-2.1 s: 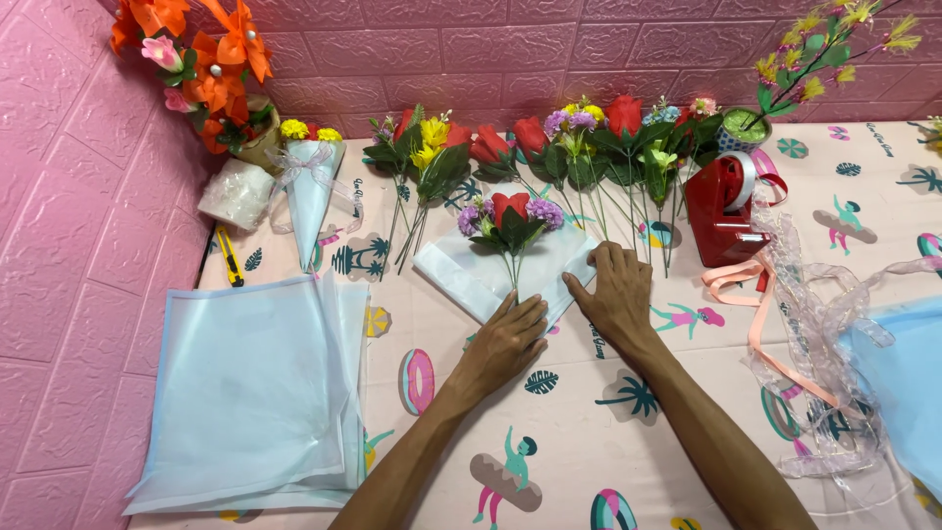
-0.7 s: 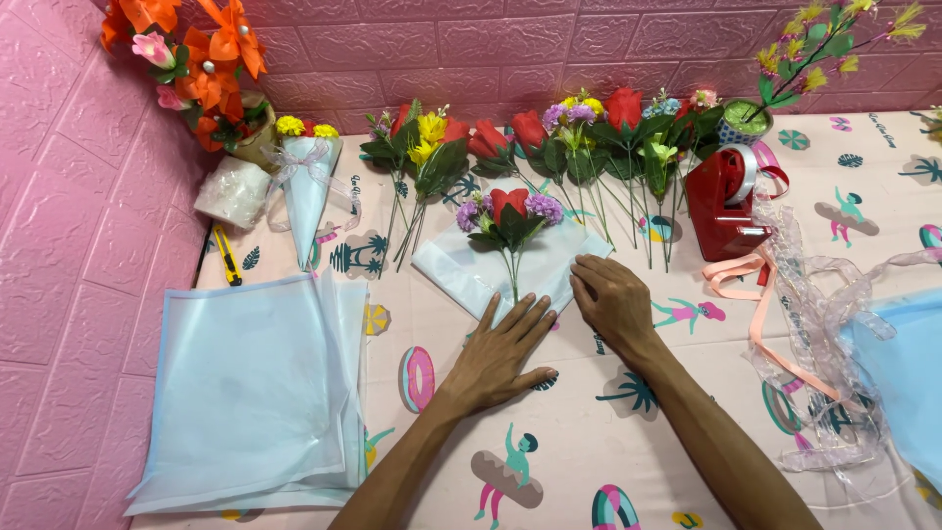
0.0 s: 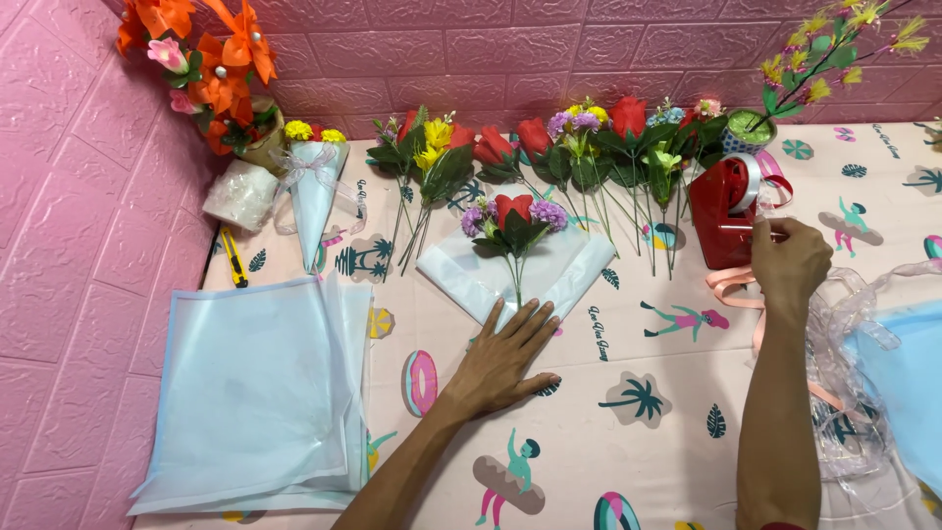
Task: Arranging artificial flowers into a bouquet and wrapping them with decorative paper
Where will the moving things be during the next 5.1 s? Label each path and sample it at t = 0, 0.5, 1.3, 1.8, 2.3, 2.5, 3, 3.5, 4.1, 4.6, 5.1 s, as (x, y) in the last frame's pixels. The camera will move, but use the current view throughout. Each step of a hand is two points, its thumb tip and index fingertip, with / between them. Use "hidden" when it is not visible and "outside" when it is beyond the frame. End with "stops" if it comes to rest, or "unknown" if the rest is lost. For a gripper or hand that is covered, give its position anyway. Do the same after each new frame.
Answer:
right hand: (761, 220)/(770, 223) (792, 255)/(806, 258) (576, 271)/(573, 258) (570, 276)/(567, 269) (563, 274)/(561, 268) (564, 274)/(561, 266) (572, 268)/(578, 246) (562, 275)/(568, 258) (558, 283)/(573, 250) (582, 284)/(571, 273) (563, 297)/(558, 287)

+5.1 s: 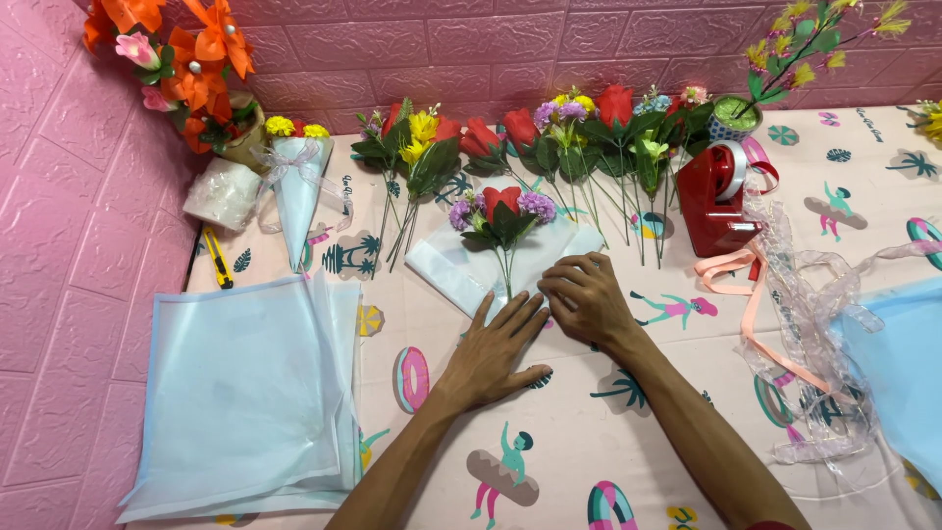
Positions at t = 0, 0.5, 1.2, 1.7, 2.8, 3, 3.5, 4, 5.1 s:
left hand: (550, 371)/(545, 308) (525, 331)/(527, 305) (524, 336)/(517, 312) (513, 324)/(512, 305) (515, 334)/(520, 318) (515, 332)/(520, 316) (515, 331)/(518, 317) (505, 319)/(504, 282) (419, 274)/(419, 264)
right hand: (552, 290)/(547, 281) (591, 247)/(603, 220) (541, 306)/(537, 301) (529, 308)/(524, 293) (536, 312)/(532, 310) (536, 320)/(529, 312) (538, 340)/(532, 330) (536, 347)/(529, 336) (535, 347)/(528, 340)

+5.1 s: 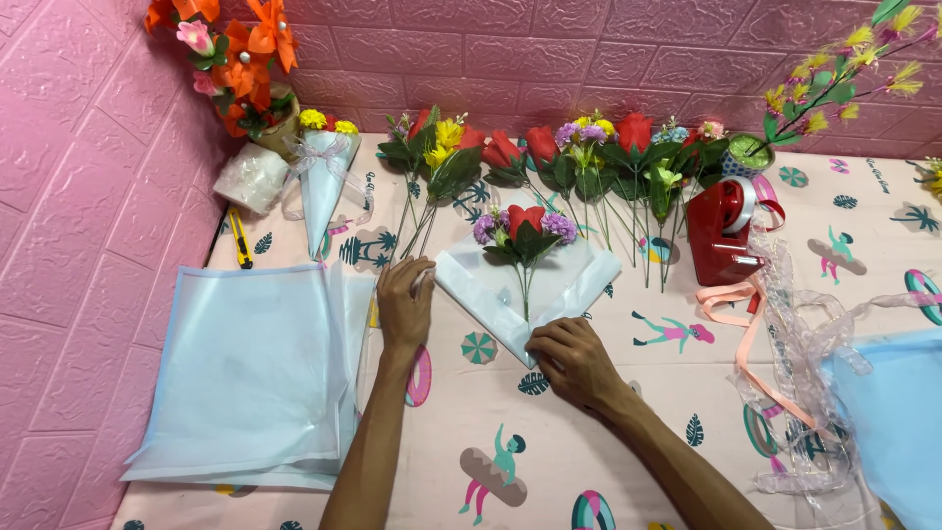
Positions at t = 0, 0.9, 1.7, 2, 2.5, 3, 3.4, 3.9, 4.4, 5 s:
left hand: (434, 275)/(434, 265) (435, 280)/(433, 270) (420, 277)/(423, 265) (424, 275)/(429, 266) (433, 281)/(441, 271) (503, 314)/(493, 271) (511, 320)/(503, 282) (513, 323)/(507, 303) (506, 314)/(498, 297) (525, 341)/(526, 314)
right hand: (538, 355)/(532, 348) (538, 356)/(534, 351) (762, 238)/(769, 236) (754, 246)/(753, 251) (789, 248)/(790, 248) (558, 317)/(524, 284) (544, 327)/(513, 305) (525, 329)/(530, 306) (519, 336)/(530, 299) (577, 290)/(583, 287)

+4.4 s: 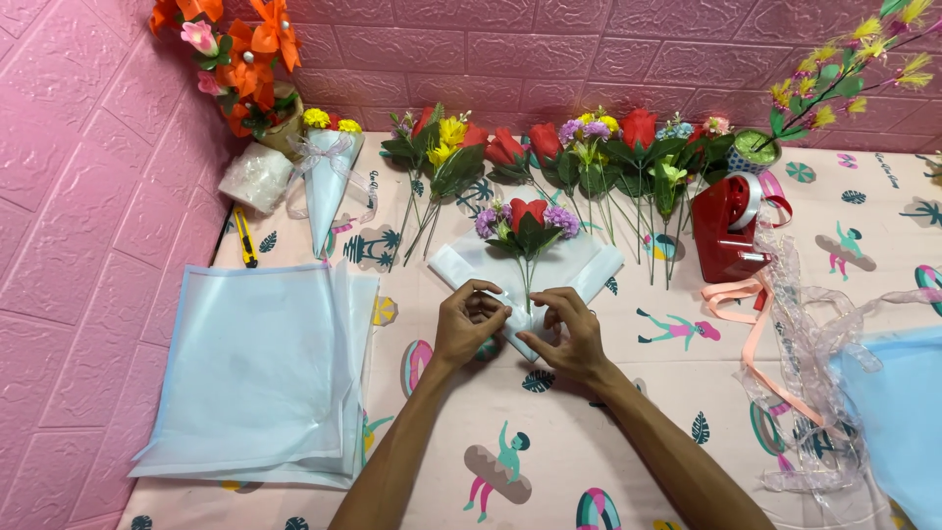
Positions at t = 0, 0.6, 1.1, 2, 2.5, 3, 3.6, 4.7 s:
left hand: (508, 311)/(500, 294) (527, 338)/(528, 311) (532, 359)/(537, 326) (528, 359)/(537, 323) (531, 347)/(534, 323) (531, 361)/(536, 323) (531, 349)/(532, 323) (530, 351)/(534, 292)
right hand: (521, 333)/(532, 296) (579, 287)/(585, 284) (543, 323)/(546, 309) (539, 339)/(534, 292) (537, 335)/(533, 290) (542, 335)/(539, 292) (537, 338)/(530, 296) (547, 345)/(529, 328)

